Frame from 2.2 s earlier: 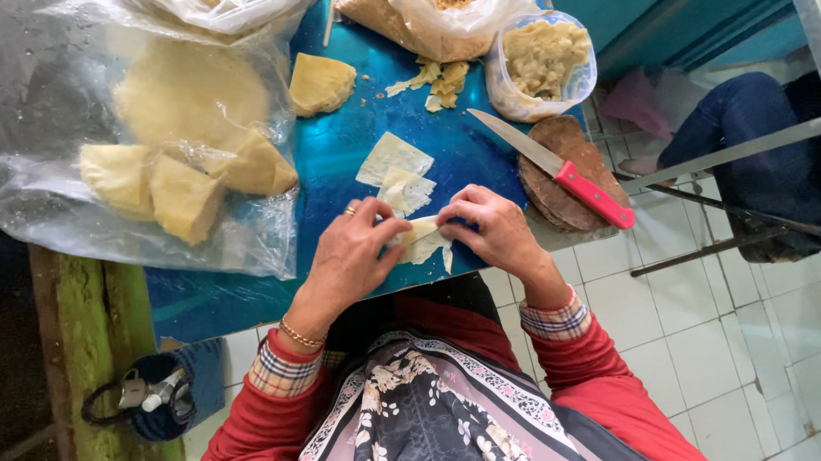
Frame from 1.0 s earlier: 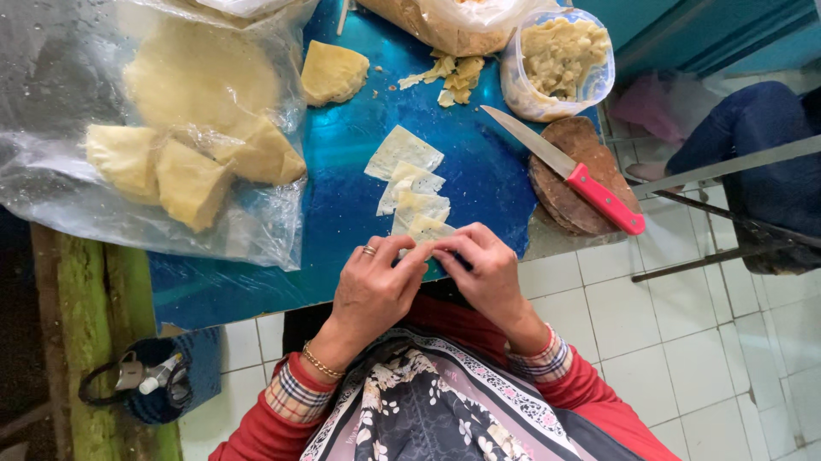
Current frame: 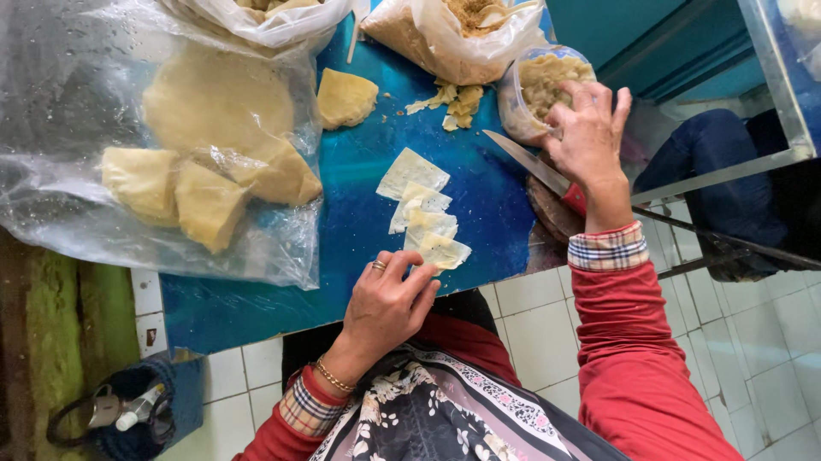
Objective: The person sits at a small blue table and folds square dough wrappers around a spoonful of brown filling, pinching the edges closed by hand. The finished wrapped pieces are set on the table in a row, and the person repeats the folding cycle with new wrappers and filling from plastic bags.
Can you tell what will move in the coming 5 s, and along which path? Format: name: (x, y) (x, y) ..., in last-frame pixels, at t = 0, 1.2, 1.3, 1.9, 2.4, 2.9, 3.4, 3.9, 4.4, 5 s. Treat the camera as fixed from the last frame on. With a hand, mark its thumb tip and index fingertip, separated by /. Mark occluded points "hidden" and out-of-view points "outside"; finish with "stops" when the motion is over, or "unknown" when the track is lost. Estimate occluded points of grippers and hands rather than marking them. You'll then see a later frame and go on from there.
small plastic spoon: (495, 15) (495, 15) (495, 15) (495, 15) (495, 15) (495, 15) (495, 15) outside (461, 5) outside
left hand: (434, 283)/(434, 269) (404, 224)/(401, 196) (402, 223)/(399, 196) (399, 249)/(402, 226) (411, 264)/(412, 248) (412, 264)/(413, 248) (416, 264)/(416, 250) (412, 265)/(413, 248) (401, 279)/(403, 265) (399, 271)/(400, 261)
right hand: (547, 135)/(552, 124) (450, 187)/(407, 176) (448, 179)/(420, 165) (457, 212)/(427, 207) (465, 227)/(428, 225) (445, 268)/(423, 220) (532, 51)/(536, 29) (481, 4)/outside (479, 3)/outside outside

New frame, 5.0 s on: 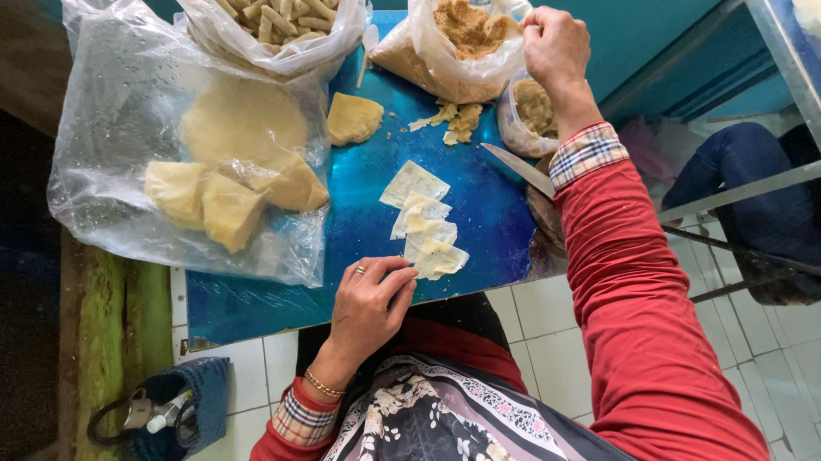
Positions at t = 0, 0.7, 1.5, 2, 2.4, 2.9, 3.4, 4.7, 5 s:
small plastic spoon: (507, 26) (478, 152) (444, 257) (500, 148) hidden hidden hidden hidden hidden
left hand: (411, 284)/(412, 274) (406, 281)/(408, 268) (429, 291)/(436, 268) (416, 296)/(413, 283) (426, 293)/(416, 284) (420, 285)/(415, 283) (429, 289)/(427, 278) (429, 283)/(425, 274) (425, 264)/(417, 265)
right hand: (531, 20)/(525, 19) (514, 154)/(503, 152) (468, 254)/(458, 246) (541, 157)/(540, 151) unknown

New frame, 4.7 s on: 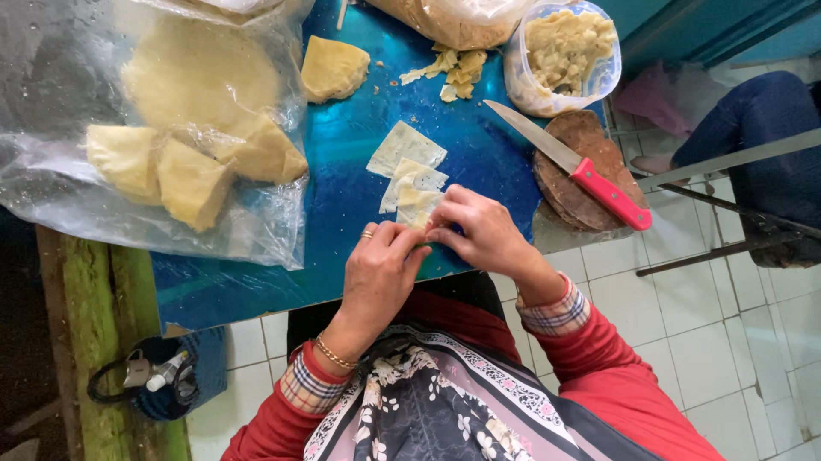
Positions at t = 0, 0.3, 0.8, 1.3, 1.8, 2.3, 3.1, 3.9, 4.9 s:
square dough wrapper: (425, 234) (424, 229) (423, 224) (425, 220) (426, 225) (417, 242) (440, 252) (438, 258) (442, 261)
left hand: (425, 249)/(421, 239) (421, 227)/(413, 229) (417, 226)/(414, 226) (421, 225)/(415, 224) (419, 230)/(416, 229) (403, 231)/(412, 222) (427, 258)/(423, 256) (423, 274)/(421, 267) (434, 270)/(428, 273)
right hand: (430, 232)/(434, 224) (435, 241)/(436, 229) (433, 220)/(435, 213) (437, 218)/(435, 210) (433, 223)/(432, 215) (434, 248)/(429, 238) (450, 244)/(455, 235) (439, 273)/(441, 269) (444, 274)/(449, 269)

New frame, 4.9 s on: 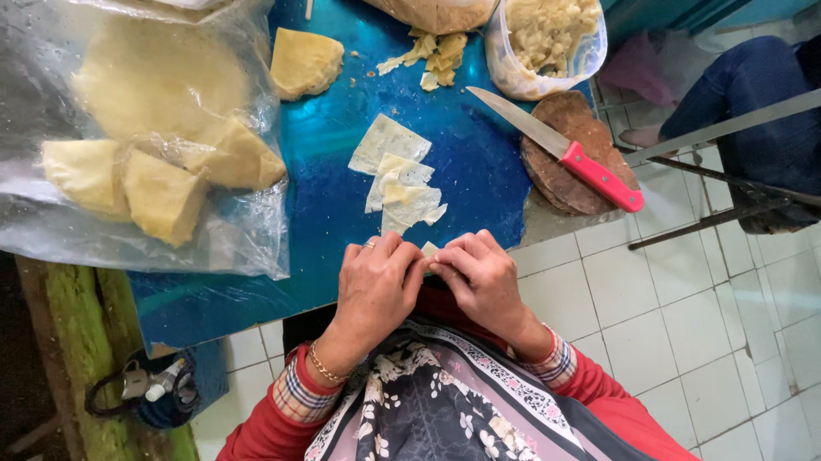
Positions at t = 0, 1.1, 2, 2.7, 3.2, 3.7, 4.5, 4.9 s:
small plastic spoon: hidden hidden outside outside outside outside (437, 126) (421, 184)
left hand: (424, 261)/(417, 264) (415, 251)/(416, 236) (423, 242)/(423, 236) (417, 244)/(413, 229) (411, 244)/(408, 234) (415, 247)/(410, 236) (391, 221)/(389, 212) (402, 206)/(407, 189)
right hand: (434, 264)/(438, 259) (431, 265)/(433, 238) outside (472, 143)/(460, 134) outside outside (467, 121)/(461, 117) (446, 175)/(433, 169)

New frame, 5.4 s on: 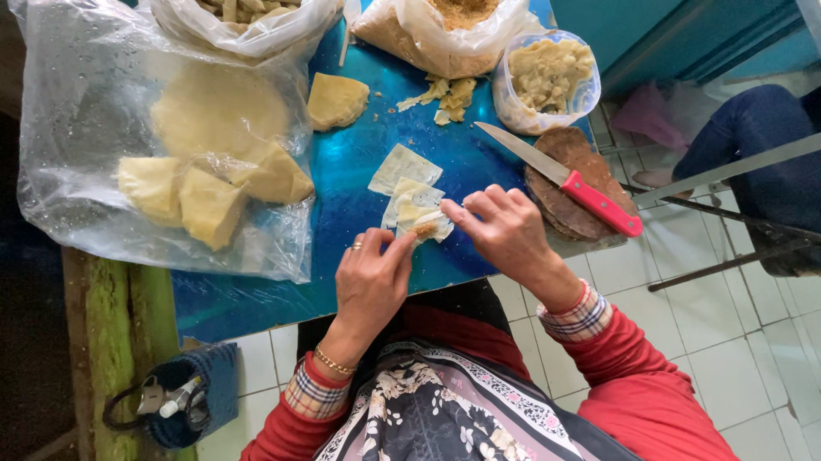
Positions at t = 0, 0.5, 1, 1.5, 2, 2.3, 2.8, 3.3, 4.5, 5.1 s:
square dough wrapper: (425, 227) (425, 227) (425, 228) (417, 229) (420, 229) (421, 230) (417, 225) (421, 231) (418, 231) (417, 252)
small plastic spoon: (427, 227) outside (476, 3) stops
left hand: (408, 250)/(411, 234) (416, 253)/(402, 243) (417, 248)/(405, 241) (405, 245)/(397, 244) (402, 249)/(394, 240) (406, 247)/(399, 237) (417, 252)/(416, 235) (416, 241)/(423, 230) (416, 239)/(418, 228) (415, 270)/(412, 268)
right hand: (462, 217)/(441, 201) outside (455, 225)/(464, 215) (442, 232)/(439, 225) (441, 236)/(444, 222) (442, 225)/(447, 217) (434, 255)/(429, 234) (430, 230)/(436, 218) (430, 240)/(426, 229) (429, 265)/(431, 260)

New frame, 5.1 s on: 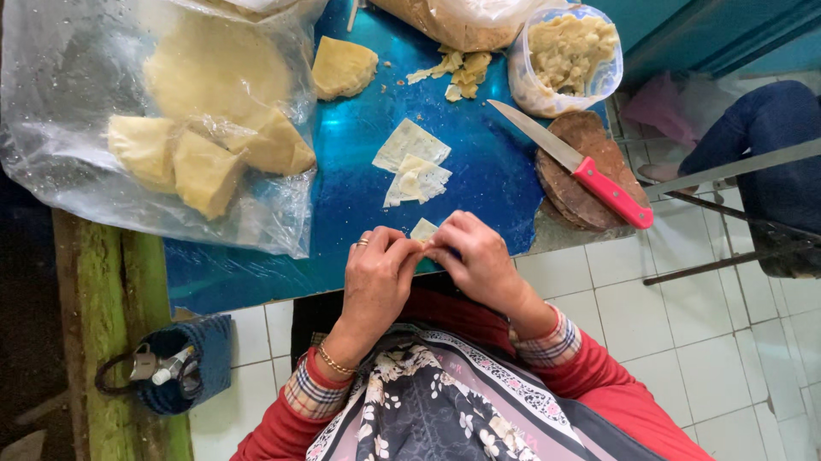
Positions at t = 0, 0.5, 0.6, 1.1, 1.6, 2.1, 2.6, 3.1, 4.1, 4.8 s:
square dough wrapper: (425, 234) (429, 241) (429, 241) (429, 241) (428, 239) (430, 235) (448, 196) hidden hidden hidden
small plastic spoon: outside outside outside outside outside outside outside outside outside (444, 175)
left hand: (418, 252)/(415, 250) (423, 265)/(427, 250) (419, 260)/(428, 250) (424, 254)/(421, 256) (425, 251)/(423, 245) (422, 244)/(422, 234) (421, 228)/(425, 215) (434, 233)/(436, 226) (425, 229)/(427, 224) (422, 207)/(427, 179)
right hand: (432, 249)/(434, 244) (444, 258)/(436, 246) (436, 262)/(438, 251) (438, 249)/(442, 242) (437, 248)/(439, 240) (438, 239)/(435, 229) (451, 201)/(449, 184) outside outside (467, 167)/(470, 164)

